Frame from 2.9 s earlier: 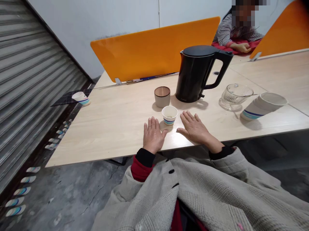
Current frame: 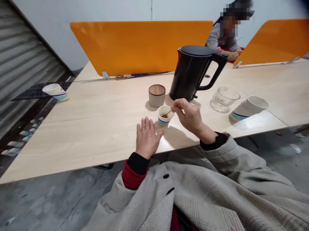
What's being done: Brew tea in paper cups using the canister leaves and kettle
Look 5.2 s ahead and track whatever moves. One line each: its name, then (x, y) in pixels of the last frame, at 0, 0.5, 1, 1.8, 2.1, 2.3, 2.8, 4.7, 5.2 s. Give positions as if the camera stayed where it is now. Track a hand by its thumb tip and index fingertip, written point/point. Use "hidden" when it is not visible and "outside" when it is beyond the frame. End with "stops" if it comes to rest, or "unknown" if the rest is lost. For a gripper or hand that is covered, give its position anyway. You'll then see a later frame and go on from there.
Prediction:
long gold spoon: (170, 112) (170, 113) (170, 112) (184, 104) (184, 103) (201, 96) (236, 89) (212, 105) (212, 105)
right hand: (174, 106)/(173, 107) (175, 106)/(175, 107) (175, 106)/(174, 106) (196, 97)/(200, 98) (197, 99)/(202, 100) (217, 92)/(222, 94) (246, 86)/(246, 82) (246, 102)/(285, 87) (236, 111)/(266, 103)

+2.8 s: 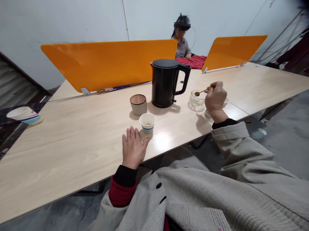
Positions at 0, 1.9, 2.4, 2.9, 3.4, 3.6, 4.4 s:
long gold spoon: (203, 91) (189, 107) stops
right hand: (211, 88)/(209, 85) (213, 101)/(235, 86) (208, 109)/(229, 99) unknown

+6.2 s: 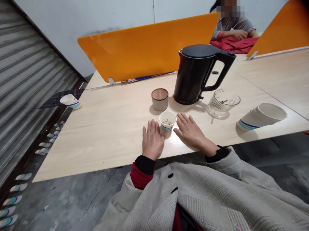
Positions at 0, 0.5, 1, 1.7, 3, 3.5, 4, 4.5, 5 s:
striped paper cup: (168, 122) (168, 122) (168, 122) (168, 122) (168, 122) (168, 122) (168, 121) (168, 129) (165, 133)
right hand: (175, 129)/(175, 117) (175, 129)/(176, 117) (175, 129)/(175, 118) (175, 130)/(174, 117) (175, 129)/(175, 118) (173, 131)/(176, 114) (163, 128)/(167, 114) (164, 134)/(167, 120) (164, 138)/(163, 122)

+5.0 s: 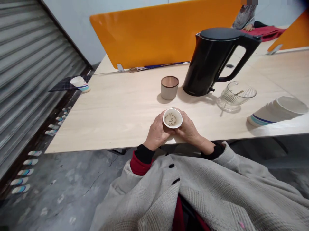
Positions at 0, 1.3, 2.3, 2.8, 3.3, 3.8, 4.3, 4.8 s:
striped paper cup: (172, 119) hidden (72, 93) stops
striped paper cup: (289, 108) (289, 108) (289, 108) (289, 108) (289, 108) (289, 108) (281, 107) (284, 107)
right hand: (170, 126)/(171, 109) (167, 131)/(163, 114) unknown

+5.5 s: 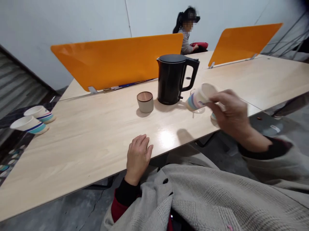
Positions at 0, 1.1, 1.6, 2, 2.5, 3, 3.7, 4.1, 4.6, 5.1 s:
long gold spoon: (196, 102) (196, 102) (196, 102) (196, 102) (196, 102) (196, 102) (196, 102) (196, 102) (204, 95) (186, 127)
striped paper cup: (200, 98) (156, 118) stops
beige ceramic tea canister: (145, 104) (145, 104) (144, 97) (161, 116) (160, 136) (163, 136) (167, 135) (168, 134) (169, 134) (171, 136)
round wooden lid: (145, 97) (145, 97) (144, 89) (165, 107) (161, 133) (163, 133) (182, 122) (185, 118) stops
left hand: (150, 145)/(151, 140) (151, 146)/(151, 140) (151, 146)/(151, 140) (150, 146)/(146, 136) (171, 151)/(155, 130) (171, 142)/(158, 126) (175, 143)/(157, 127) (176, 143)/(159, 126) (177, 143)/(159, 126) (179, 145)/(161, 127)
right hand: (206, 102)/(206, 104) (146, 103)/(145, 90) (140, 98)/(139, 83) (160, 122)/(154, 92) (157, 144)/(155, 123) (159, 140)/(157, 122) (177, 124)/(179, 114) (193, 104)/(201, 97) (212, 92)/(208, 95) (200, 119)/(198, 126)

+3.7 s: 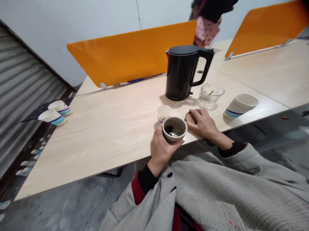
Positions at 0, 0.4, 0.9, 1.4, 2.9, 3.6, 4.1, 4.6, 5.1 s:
long gold spoon: (208, 98) (208, 98) (217, 89) (194, 123) (187, 125) (195, 98) (176, 105) (179, 102) (223, 86)
right hand: (185, 121)/(187, 111) (204, 100)/(213, 92) (227, 86)/(222, 90) (211, 116)/(209, 124) (192, 114)/(196, 122) (219, 92)/(209, 94) (189, 106)/(181, 108) (195, 99)/(189, 100) (234, 83)/(227, 88)

